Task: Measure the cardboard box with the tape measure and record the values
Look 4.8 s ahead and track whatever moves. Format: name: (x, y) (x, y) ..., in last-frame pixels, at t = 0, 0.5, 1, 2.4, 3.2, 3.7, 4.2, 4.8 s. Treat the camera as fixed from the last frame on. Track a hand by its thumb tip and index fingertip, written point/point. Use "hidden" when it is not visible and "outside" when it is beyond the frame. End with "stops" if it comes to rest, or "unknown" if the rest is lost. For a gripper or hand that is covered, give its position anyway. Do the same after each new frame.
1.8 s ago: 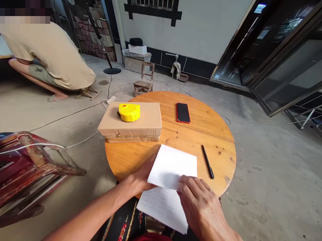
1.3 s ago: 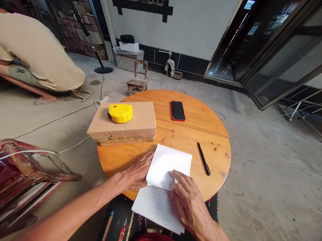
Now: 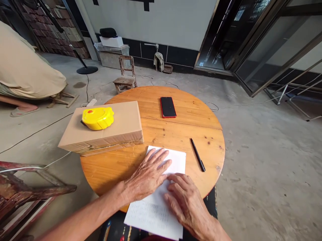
white paper notepad: (158, 191) (160, 188) (163, 181) (160, 189) (160, 189) (165, 187) (164, 186) (166, 178)
left hand: (166, 175)/(172, 163) (165, 177)/(172, 161) (166, 181)/(169, 156) (161, 174)/(162, 153) (152, 191)/(157, 171) (162, 189)/(163, 167) (157, 188)/(161, 169) (161, 182)/(163, 164)
right hand: (169, 192)/(168, 194) (176, 168)/(168, 155) (173, 165)/(168, 154) (165, 165)/(164, 152) (165, 165)/(164, 152) (184, 188)/(178, 177) (186, 229)/(183, 230) (186, 213)/(185, 221)

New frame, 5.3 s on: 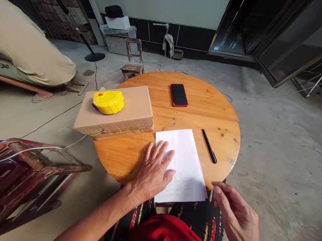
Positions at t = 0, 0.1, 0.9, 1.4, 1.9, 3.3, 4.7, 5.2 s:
left hand: (173, 170)/(175, 153) (174, 171)/(175, 153) (175, 151)/(177, 139) (162, 171)/(165, 149) (151, 183)/(155, 182) (168, 179)/(162, 186) (175, 156)/(174, 142) (176, 155)/(176, 140)
right hand: (214, 187)/(210, 185) (201, 174)/(195, 167) (181, 144)/(179, 134) (180, 143)/(179, 132) (180, 144)/(180, 133) stops

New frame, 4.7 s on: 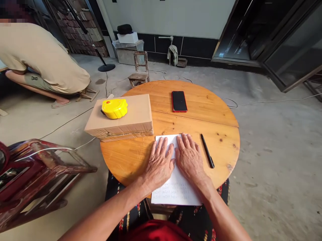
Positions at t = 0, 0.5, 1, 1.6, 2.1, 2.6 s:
left hand: (173, 159)/(172, 146) (174, 158)/(174, 144) (175, 156)/(176, 142) (162, 164)/(166, 148) (170, 150)/(174, 138) (168, 153)/(170, 140)
right hand: (180, 148)/(180, 138) (180, 148)/(180, 139) (181, 154)/(183, 142) (174, 150)/(175, 139) (173, 147)/(172, 136) (172, 148)/(178, 135)

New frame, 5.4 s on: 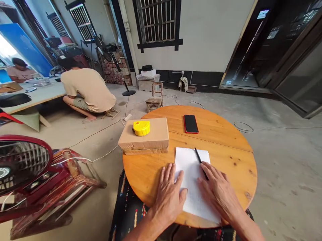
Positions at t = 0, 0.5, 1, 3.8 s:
white paper notepad: (195, 182) (198, 180) (191, 176) (191, 176)
yellow tape measure: (141, 127) (141, 127) (141, 127) (198, 155)
cardboard box: (145, 136) (145, 136) (145, 136) (148, 154)
left hand: (185, 190)/(183, 172) (184, 188)/(184, 169) (118, 156)/(111, 145) (118, 151)/(115, 140)
right hand: (201, 178)/(200, 166) (204, 173)/(201, 164) (169, 152)/(168, 142) (180, 147)/(178, 153)

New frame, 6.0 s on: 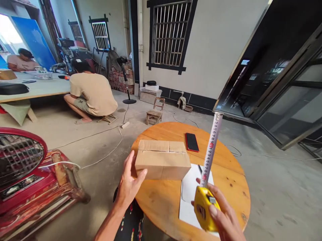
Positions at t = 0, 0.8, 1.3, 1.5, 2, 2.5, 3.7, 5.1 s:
black pen: (200, 170) (200, 170) (200, 170) (200, 170) (200, 170) hidden (227, 172) (203, 165)
yellow tape measure: hidden (171, 216) (168, 201) (167, 195) (164, 183) (148, 143) stops
cardboard box: (162, 160) (158, 160) (160, 160) (160, 160) (160, 160) (155, 157) (149, 150) (149, 150)
left hand: (145, 168)/(136, 153) (139, 173)/(138, 158) (133, 168)/(129, 153) (124, 166)/(124, 155) (140, 177)/(140, 163) (142, 168)/(141, 155) (195, 197)/(198, 187) (191, 188)/(192, 175)

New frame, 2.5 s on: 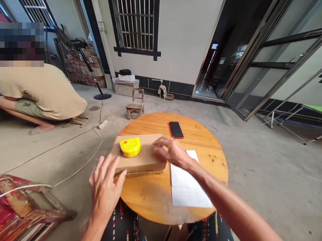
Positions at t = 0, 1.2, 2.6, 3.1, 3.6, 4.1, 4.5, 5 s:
black pen: hidden (208, 154) (187, 150) (183, 151) stops
cardboard box: (138, 155) (131, 148) stops
left hand: (124, 171)/(121, 157) (183, 181)/(186, 171) (180, 173)/(179, 161) stops
right hand: (156, 150)/(154, 147) (204, 153)/(199, 148) (179, 152)/(177, 154) (177, 153)/(174, 154) stops

